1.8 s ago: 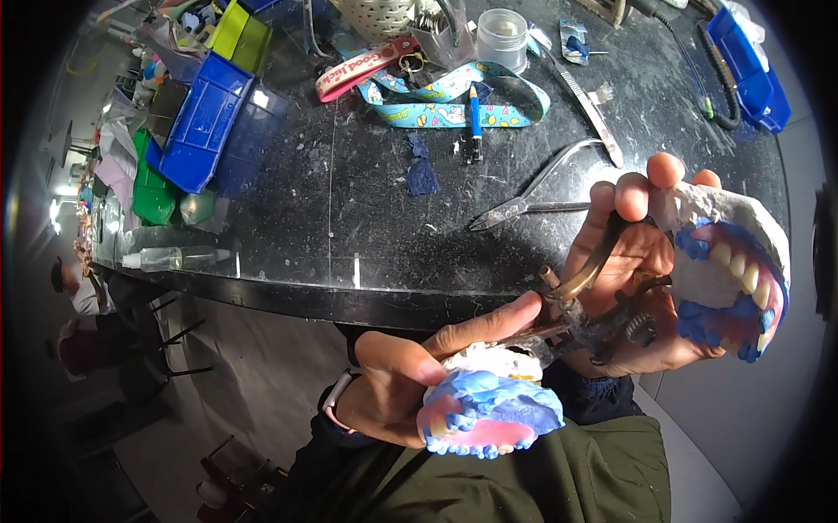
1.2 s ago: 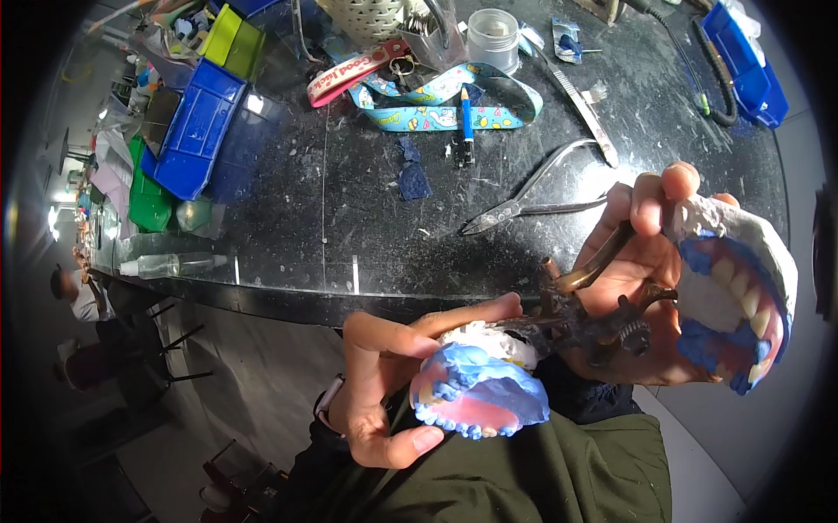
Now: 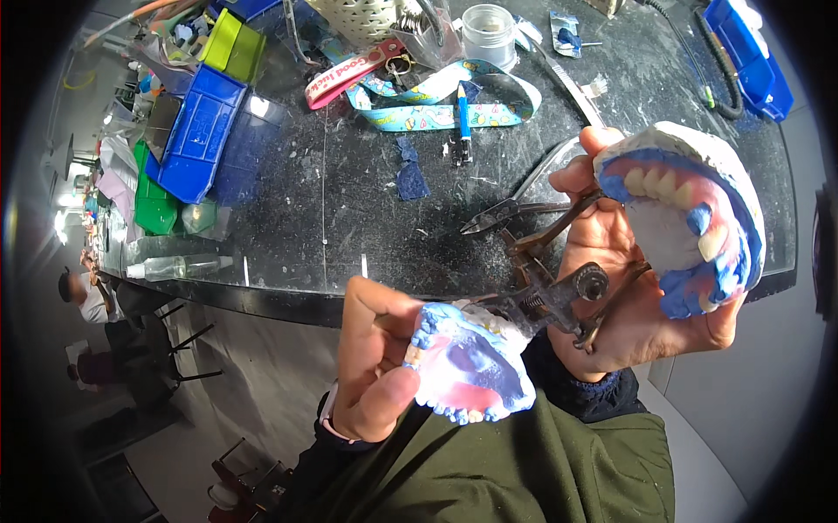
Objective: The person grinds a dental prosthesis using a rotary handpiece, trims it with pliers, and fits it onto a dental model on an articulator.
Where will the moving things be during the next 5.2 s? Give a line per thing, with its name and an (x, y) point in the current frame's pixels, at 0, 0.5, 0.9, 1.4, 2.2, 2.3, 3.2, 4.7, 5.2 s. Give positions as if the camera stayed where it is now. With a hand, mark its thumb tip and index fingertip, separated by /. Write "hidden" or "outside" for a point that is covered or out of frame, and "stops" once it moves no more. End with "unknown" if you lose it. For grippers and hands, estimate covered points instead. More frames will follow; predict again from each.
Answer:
metal articulator with blue dental models: (553, 298) (549, 295) (556, 298) (560, 305) (597, 335) (600, 337) (593, 335) (548, 318) (557, 308)
left hand: (408, 373)/(407, 290) (415, 365)/(454, 295) (417, 380)/(455, 285) (474, 423)/(471, 282) (480, 424)/(476, 288) (480, 419)/(485, 298) (486, 411)/(485, 307) (411, 336)/(400, 208) (421, 331)/(392, 209)
right hand: (743, 308)/(668, 134) (740, 249)/(655, 120) (745, 266)/(660, 126) (741, 276)/(669, 134) (723, 360)/(722, 197) (712, 373)/(725, 195) (689, 374)/(741, 225) (568, 488)/(607, 365) (634, 458)/(688, 350)

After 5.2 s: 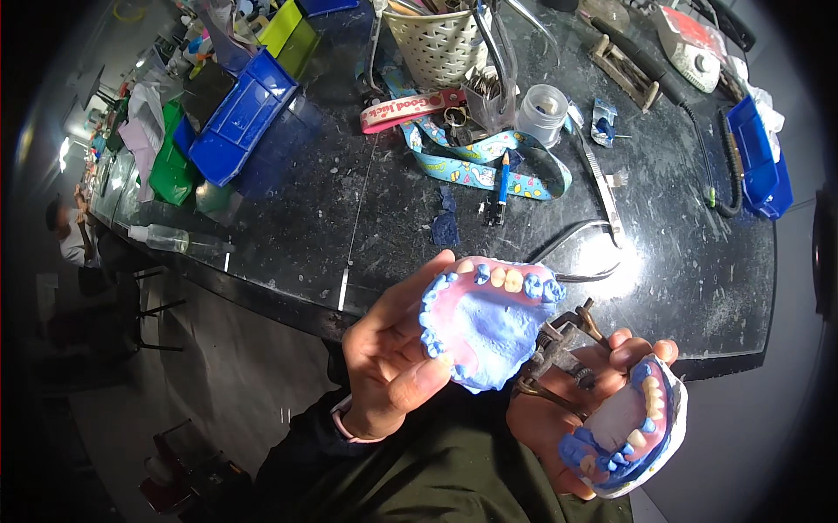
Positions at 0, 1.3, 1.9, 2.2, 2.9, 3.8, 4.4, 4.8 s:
metal articulator with blue dental models: (555, 360) (555, 363) (550, 364) (548, 362) (578, 364) (548, 380) (548, 344) (559, 333)
left hand: (441, 362)/(430, 250) (441, 406)/(418, 274) (449, 420)/(415, 288) (452, 413)/(420, 287) (443, 384)/(435, 334) (432, 359)/(418, 346) (446, 338)/(456, 297) (400, 435)/(453, 253)
right hand: (596, 493)/(653, 406) (580, 479)/(651, 396) (583, 404)/(667, 386) (617, 371)/(658, 332) (700, 385)/(701, 330) (645, 412)/(721, 353) (708, 389)/(638, 255) (700, 404)/(648, 275)

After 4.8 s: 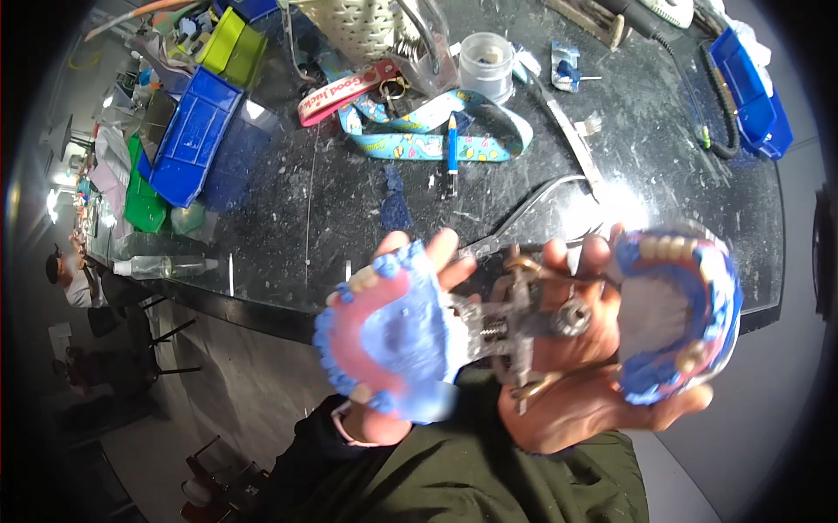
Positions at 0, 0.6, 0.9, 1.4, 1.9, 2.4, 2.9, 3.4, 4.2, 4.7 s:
metal articulator with blue dental models: (524, 324) (440, 395) (430, 412) (412, 415) (426, 376) (436, 380) (448, 376) (446, 364) (444, 359) (445, 343)
left hand: (341, 449)/(394, 241) (263, 253)/(447, 179) (306, 227)/(515, 197) (323, 221)/(511, 215) (321, 215)/(468, 193) (298, 229)/(453, 203) (243, 285)/(385, 183) (201, 351)/(343, 180) (294, 372)/(385, 213) (369, 393)/(406, 226)
right hand: (710, 398)/(642, 237) outside/(583, 476) outside outside (516, 502)/(501, 476) (538, 485)/(564, 489) (566, 421)/(587, 406) (550, 336)/(603, 357) (466, 492)/(599, 267) (486, 448)/(529, 223)

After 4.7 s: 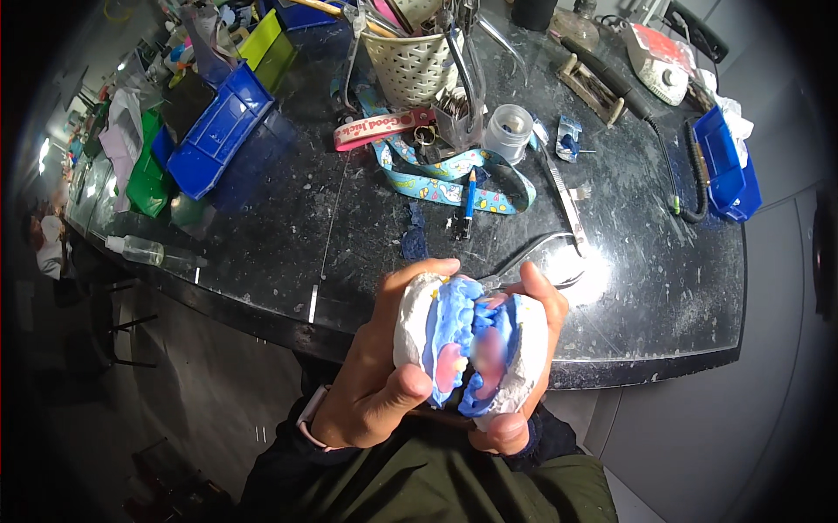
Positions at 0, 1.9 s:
metal articulator with blue dental models: (469, 348) (400, 391)
left hand: (423, 380)/(436, 255) (328, 404)/(426, 316)
right hand: (508, 427)/(528, 263) (386, 451)/(486, 393)

